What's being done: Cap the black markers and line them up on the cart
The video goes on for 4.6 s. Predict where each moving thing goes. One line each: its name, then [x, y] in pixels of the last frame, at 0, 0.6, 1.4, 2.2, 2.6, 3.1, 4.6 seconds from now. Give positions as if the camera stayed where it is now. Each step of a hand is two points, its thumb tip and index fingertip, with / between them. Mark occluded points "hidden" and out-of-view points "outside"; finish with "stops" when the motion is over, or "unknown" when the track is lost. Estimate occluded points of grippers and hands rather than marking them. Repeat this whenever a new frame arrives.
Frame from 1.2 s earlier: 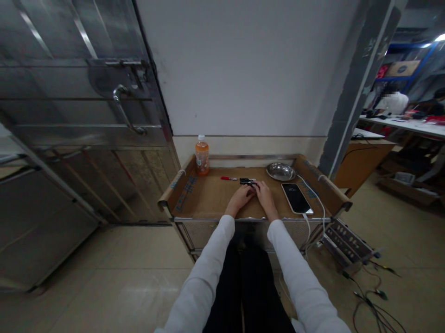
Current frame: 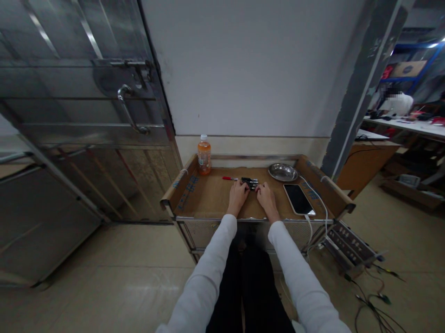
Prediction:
red marker: [230, 179] [231, 178] [234, 182] [249, 185] [245, 183] [250, 186] [249, 187]
left hand: [247, 191]/[248, 190] [233, 185]/[233, 178] [232, 184]/[233, 181] [249, 182]/[246, 177] [240, 178]/[241, 175] [244, 181]/[245, 181] [247, 190]/[248, 190]
right hand: [260, 190]/[255, 191] [258, 193]/[250, 191] [259, 191]/[253, 186] [253, 191]/[249, 186] [253, 190]/[250, 190] [259, 183]/[258, 181] [255, 189]/[252, 190]

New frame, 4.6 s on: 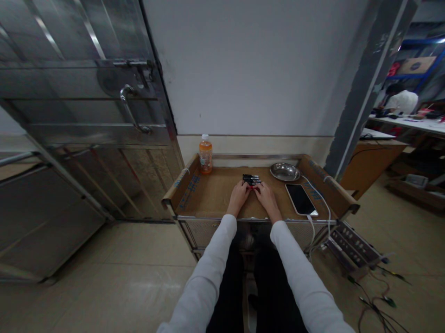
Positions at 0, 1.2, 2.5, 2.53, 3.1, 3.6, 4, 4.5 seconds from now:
left hand: [248, 189]/[249, 189] [235, 185]/[238, 182] [245, 189]/[249, 187] [246, 189]/[249, 188] [248, 184]/[250, 181] [249, 184]/[250, 185] stops
right hand: [256, 189]/[254, 189] [264, 188]/[261, 183] [260, 186]/[258, 185] [260, 187]/[257, 186] [257, 189]/[256, 187] [256, 184]/[254, 184] [255, 184]/[250, 184] [256, 184]/[251, 182]

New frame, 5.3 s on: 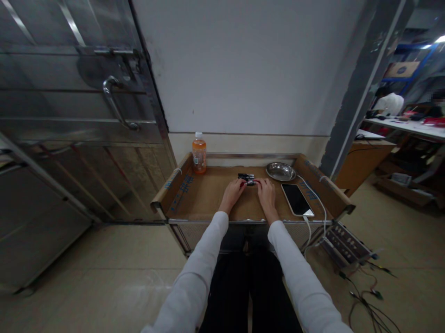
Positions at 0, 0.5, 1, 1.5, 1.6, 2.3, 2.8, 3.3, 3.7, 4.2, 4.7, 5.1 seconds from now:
red marker: [246, 183] [243, 182] [228, 182] stops
left hand: [245, 186]/[246, 184] [243, 184]/[245, 179] [229, 183]/[230, 182] [238, 185]/[240, 183] [241, 186]/[242, 185] [242, 187]/[243, 186] [244, 186]/[245, 186] [244, 186]/[246, 186] stops
right hand: [258, 182]/[256, 181] [251, 188]/[248, 173] [255, 188]/[250, 185] [256, 188]/[251, 185] [255, 187]/[252, 185] [253, 187]/[251, 187] [253, 187]/[251, 186] [252, 187]/[248, 186] [250, 187]/[247, 185] [252, 184]/[250, 182] [258, 183]/[254, 181] [256, 183]/[251, 181]

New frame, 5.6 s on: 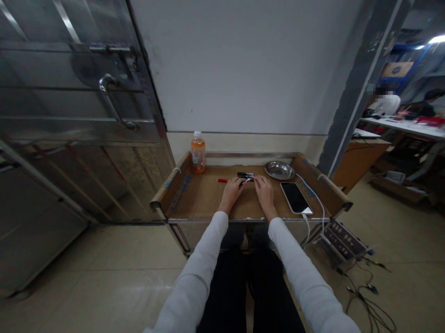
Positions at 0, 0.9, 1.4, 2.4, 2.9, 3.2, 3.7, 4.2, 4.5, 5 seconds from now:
black marker: [243, 182] [232, 177] [226, 183] stops
black marker: [246, 179] [246, 179] [246, 179] [245, 179] [247, 180] [247, 179] [245, 179] [243, 181] [244, 181] [235, 179]
left hand: [246, 184]/[246, 181] [235, 179]/[235, 177] [229, 185]/[232, 181] [242, 183]/[243, 182] [246, 185]/[247, 184] [246, 184]/[248, 179] [247, 181]/[247, 177] [248, 187]/[249, 185] [247, 184]/[248, 182] [237, 182]/[236, 180]

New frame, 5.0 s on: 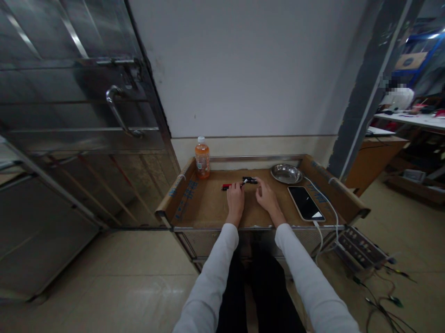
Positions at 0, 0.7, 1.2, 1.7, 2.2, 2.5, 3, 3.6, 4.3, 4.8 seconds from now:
black marker: [241, 184] [230, 191] stops
black marker: [250, 180] [250, 180] [250, 180] [250, 180] [250, 180] [250, 180] [252, 181] [251, 188] [242, 185] [230, 192]
left hand: [243, 187]/[242, 185] [238, 193]/[241, 188] [247, 189]/[250, 187] [248, 187]/[252, 185] [250, 188]/[254, 186] [250, 188]/[255, 184] [253, 189]/[254, 179] [254, 190]/[253, 188] [244, 186]/[242, 185] [234, 193]/[232, 190]
right hand: [259, 190]/[256, 178] [259, 190]/[256, 183] [259, 190]/[254, 185] [261, 189]/[258, 188] [261, 189]/[259, 188] [258, 190]/[256, 188] [260, 188]/[259, 187] [264, 185]/[263, 185] [256, 192]/[252, 180] [253, 189]/[251, 183]

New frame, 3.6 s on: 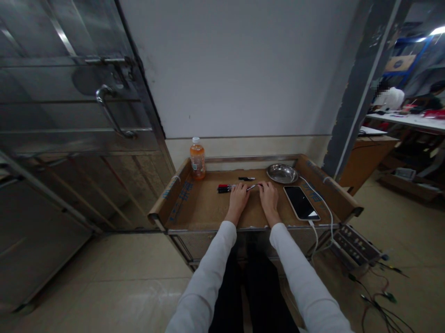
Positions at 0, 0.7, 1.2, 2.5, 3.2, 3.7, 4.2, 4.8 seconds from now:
black marker: [247, 189] [238, 186] [226, 193] stops
black marker: [247, 179] [247, 179] [247, 179] [247, 179] [247, 179] [249, 182] [248, 186] [244, 187]
left hand: [249, 191]/[249, 189] [240, 187]/[238, 186] [229, 194]/[228, 191] [243, 187]/[244, 185] [248, 186]/[251, 180] [250, 186]/[249, 179] [251, 189]/[250, 187] [248, 189]/[249, 187]
right hand: [260, 186]/[259, 185] [252, 193]/[248, 180] [249, 190]/[247, 184] [252, 186]/[251, 184] [256, 187]/[254, 185] [257, 186]/[256, 182] [261, 186]/[259, 183] [257, 189]/[252, 180]

